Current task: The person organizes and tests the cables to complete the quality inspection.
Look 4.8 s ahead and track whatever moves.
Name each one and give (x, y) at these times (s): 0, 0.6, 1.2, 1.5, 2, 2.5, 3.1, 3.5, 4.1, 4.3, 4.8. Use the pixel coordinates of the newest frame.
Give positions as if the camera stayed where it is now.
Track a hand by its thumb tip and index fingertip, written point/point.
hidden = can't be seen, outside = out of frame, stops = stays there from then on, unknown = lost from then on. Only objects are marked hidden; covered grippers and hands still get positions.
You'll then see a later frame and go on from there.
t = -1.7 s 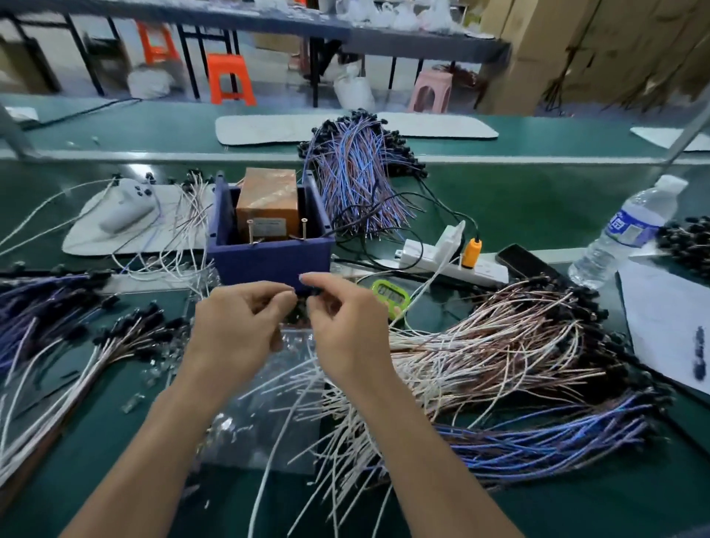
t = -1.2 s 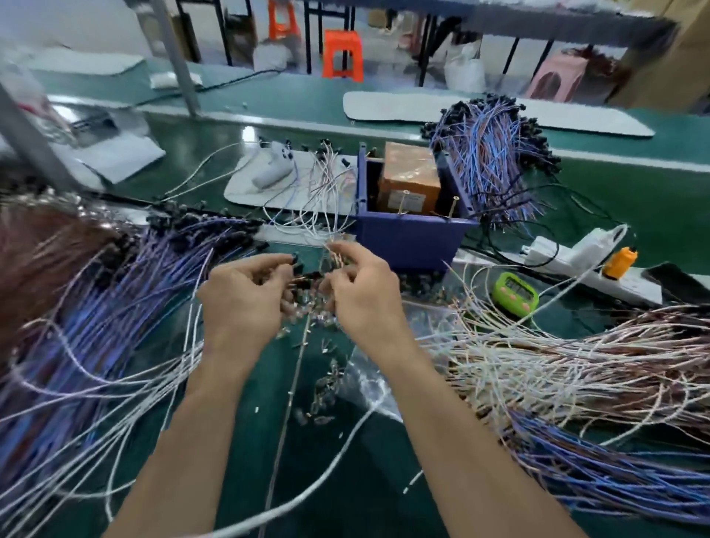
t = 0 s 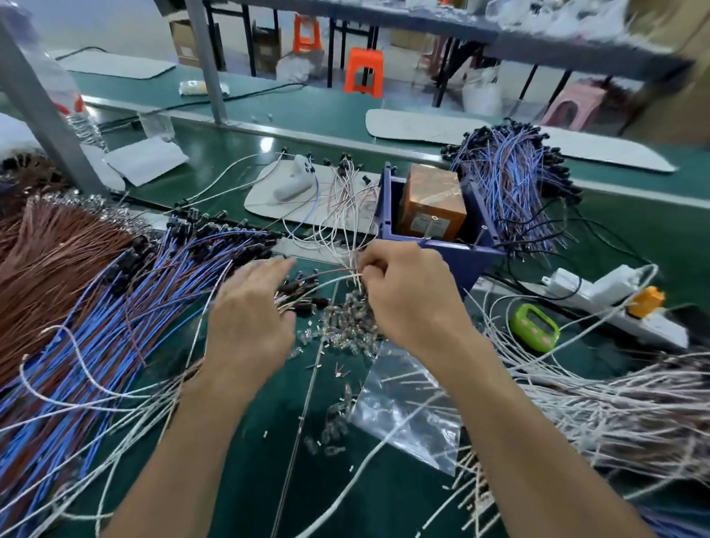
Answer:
white and brown cable with black socket: (305, 291) (433, 318) (444, 342) (413, 347) (424, 346) (453, 325) (443, 333) (479, 312) (443, 369) (435, 382) (422, 385)
left hand: (289, 309)/(288, 258) (429, 325)/(449, 320) (416, 342)/(418, 331) (423, 350)/(419, 340) (422, 339)/(425, 332) (372, 314)/(375, 307) (273, 254)/(279, 246) (377, 283)/(378, 321) (371, 288)/(383, 300) (353, 278)/(375, 300) (365, 285)/(404, 298)
right hand: (375, 264)/(359, 275) (438, 317)/(432, 316) (499, 329)/(491, 372) (415, 346)/(404, 324) (435, 345)/(425, 357) (480, 333)/(469, 341) (474, 340)/(463, 343) (494, 331)/(488, 330) (470, 352)/(464, 358) (479, 361)/(472, 366) (521, 351)/(549, 368)

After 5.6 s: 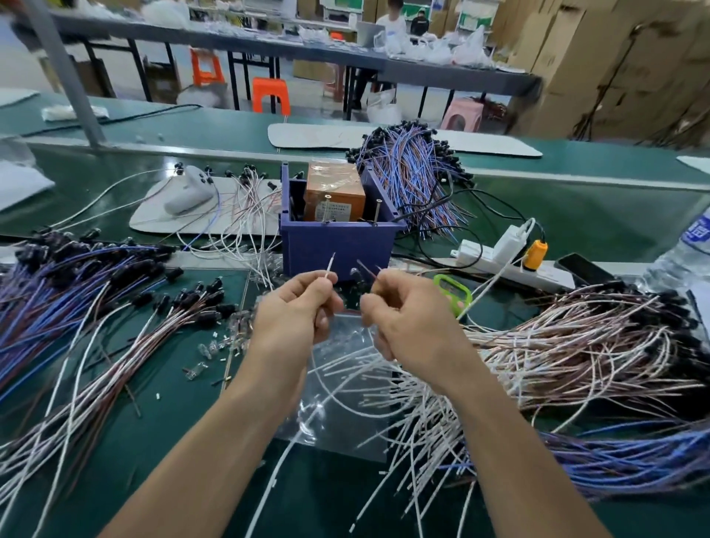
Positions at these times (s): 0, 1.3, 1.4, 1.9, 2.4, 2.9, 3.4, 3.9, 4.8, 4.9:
white and brown cable with black socket: (349, 408) (391, 389) (392, 392) (376, 364) (384, 266) (387, 251) (385, 257) (383, 266) (449, 289) (460, 294)
left hand: (323, 286)/(340, 282) (317, 305)/(326, 313) (320, 308)/(326, 314) (302, 296)/(338, 290) (298, 237)/(303, 240) (301, 223)/(308, 230) (305, 222)/(312, 228) (302, 222)/(308, 226) (440, 284)/(454, 301) (434, 287)/(445, 310)
right hand: (370, 299)/(378, 317) (399, 260)/(380, 281) (390, 267)/(372, 285) (429, 227)/(397, 265) (427, 196)/(435, 236) (428, 200)/(437, 230) (429, 217)/(438, 237) (430, 220)/(439, 238) (449, 287)/(454, 301) (471, 295)/(477, 308)

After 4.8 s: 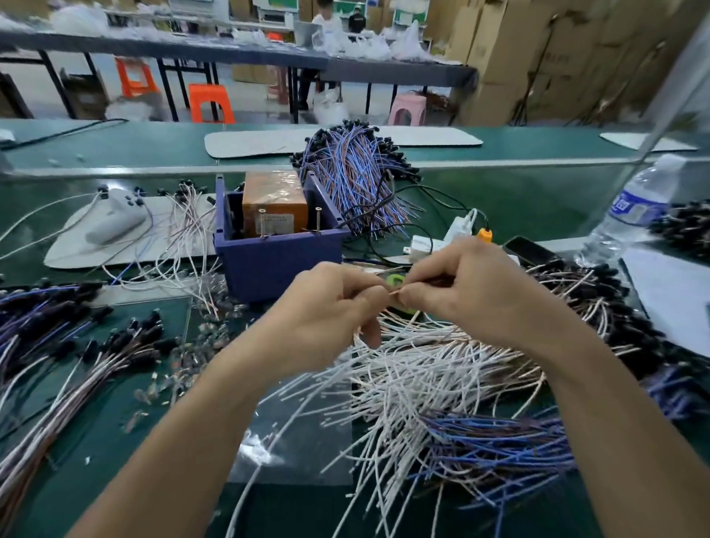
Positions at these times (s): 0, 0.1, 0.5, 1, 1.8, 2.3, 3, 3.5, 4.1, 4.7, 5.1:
white and brown cable with black socket: (394, 294) (406, 297) (463, 315) (456, 328) hidden hidden hidden hidden hidden hidden hidden
white and brown cable with black socket: hidden hidden hidden hidden hidden hidden (89, 377) (129, 349) (281, 289) (291, 317) (287, 308)
left hand: (385, 289)/(401, 305) (379, 293)/(393, 316) (395, 330)/(409, 350) (410, 340)/(414, 337) (91, 366)/(81, 372) (70, 411)/(77, 381) (58, 380)/(66, 367) (96, 381)/(90, 364) (264, 314)/(258, 284) (278, 335)/(254, 291) (270, 328)/(276, 328)
right hand: (393, 292)/(398, 307) (416, 296)/(424, 309) (537, 263)/(547, 288) (517, 289)/(522, 303) (163, 370)/(150, 388) (151, 365)/(112, 371) (122, 342)/(108, 352) (259, 257)/(241, 264) (395, 274)/(363, 279) (349, 312)/(354, 323) (346, 292)/(330, 290)

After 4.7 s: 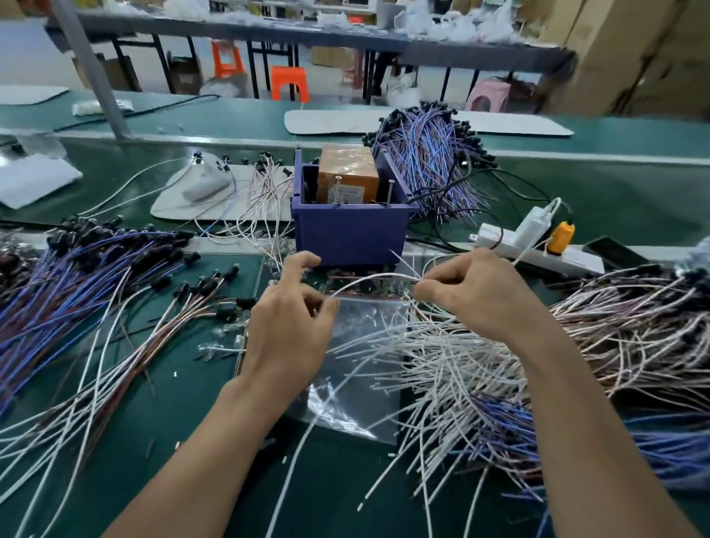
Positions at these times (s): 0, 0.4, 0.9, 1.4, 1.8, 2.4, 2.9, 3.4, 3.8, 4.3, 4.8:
white and brown cable with black socket: (355, 282) (351, 273) (359, 294) (364, 301) (358, 309) (377, 279) (383, 271) (376, 294) (390, 270) (387, 296) (373, 295)
left hand: (340, 298)/(323, 253) (334, 289)/(338, 291) (345, 293)/(349, 315) (346, 312)/(357, 289) (342, 310)/(343, 315) (299, 309)/(303, 288) (213, 246)/(220, 242) (199, 257)/(211, 254) (172, 223)/(220, 264) (313, 268)/(318, 269) (271, 278)/(279, 256)
right hand: (411, 285)/(415, 297) (410, 266)/(395, 261) (376, 299)/(376, 302) (382, 307)/(382, 318) (374, 315)/(381, 331) (401, 306)/(406, 318) (410, 291)/(411, 301) (398, 316)/(398, 326) (414, 287)/(412, 294) (396, 323)/(405, 338) (411, 282)/(385, 274)

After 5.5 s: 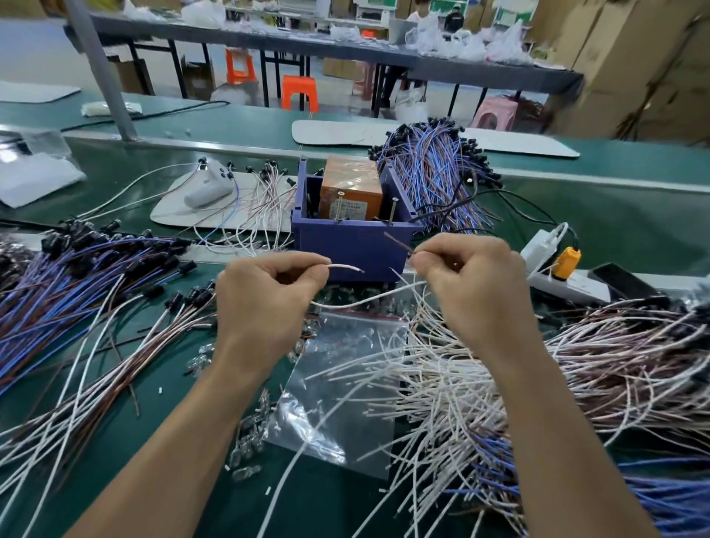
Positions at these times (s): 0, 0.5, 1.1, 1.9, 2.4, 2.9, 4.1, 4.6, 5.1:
white and brown cable with black socket: (383, 295) (380, 247) (379, 265) (386, 256) (389, 261) (439, 265) (538, 343) (537, 358) (505, 359)
left hand: (327, 265)/(331, 257) (319, 208)/(318, 205) (311, 210)/(310, 210) (310, 208)/(310, 208) (264, 208)/(246, 183) (444, 264)/(479, 253) (491, 340)/(512, 353) (499, 374)/(516, 373) (499, 359)/(491, 352)
right hand: (417, 252)/(412, 262) (406, 226)/(408, 228) (409, 235)/(410, 247) (426, 214)/(424, 230) (405, 240)/(413, 275) (429, 267)/(451, 303) (648, 328)/(603, 314) (585, 329)/(551, 309) (539, 334)/(535, 361)

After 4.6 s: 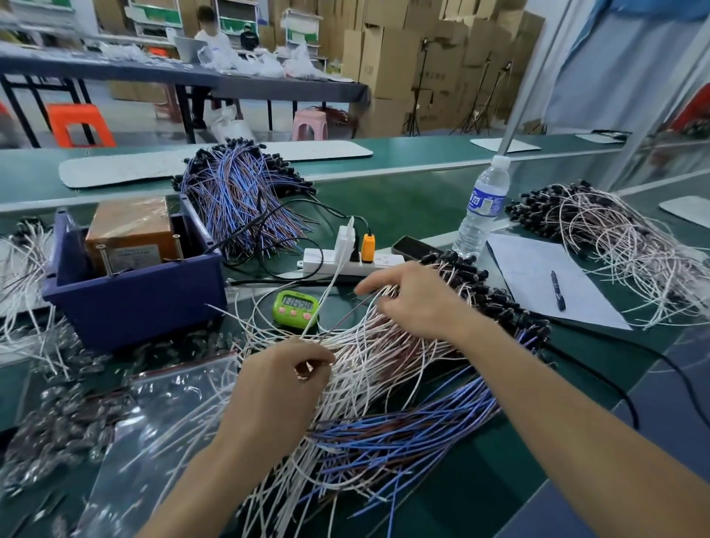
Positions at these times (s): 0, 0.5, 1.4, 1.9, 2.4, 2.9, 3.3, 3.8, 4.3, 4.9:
white and brown cable with black socket: (353, 338) (333, 349) hidden hidden hidden hidden hidden hidden hidden hidden
white and brown cable with black socket: hidden hidden hidden hidden outside outside (135, 352) (161, 380) (170, 401) (149, 384)
left hand: (326, 366)/(337, 360) (322, 353)/(317, 348) (29, 370)/(53, 333) outside outside outside (133, 360)/(149, 361) (128, 392)/(140, 372) (147, 404)/(152, 364) (122, 393)/(139, 390)
right hand: (381, 299)/(354, 293) (355, 316)/(360, 339) (84, 356)/(56, 368) outside outside (91, 311)/(60, 325) (151, 313)/(136, 334) (283, 275)/(272, 330) (199, 344)/(201, 337) (176, 411)/(165, 406)

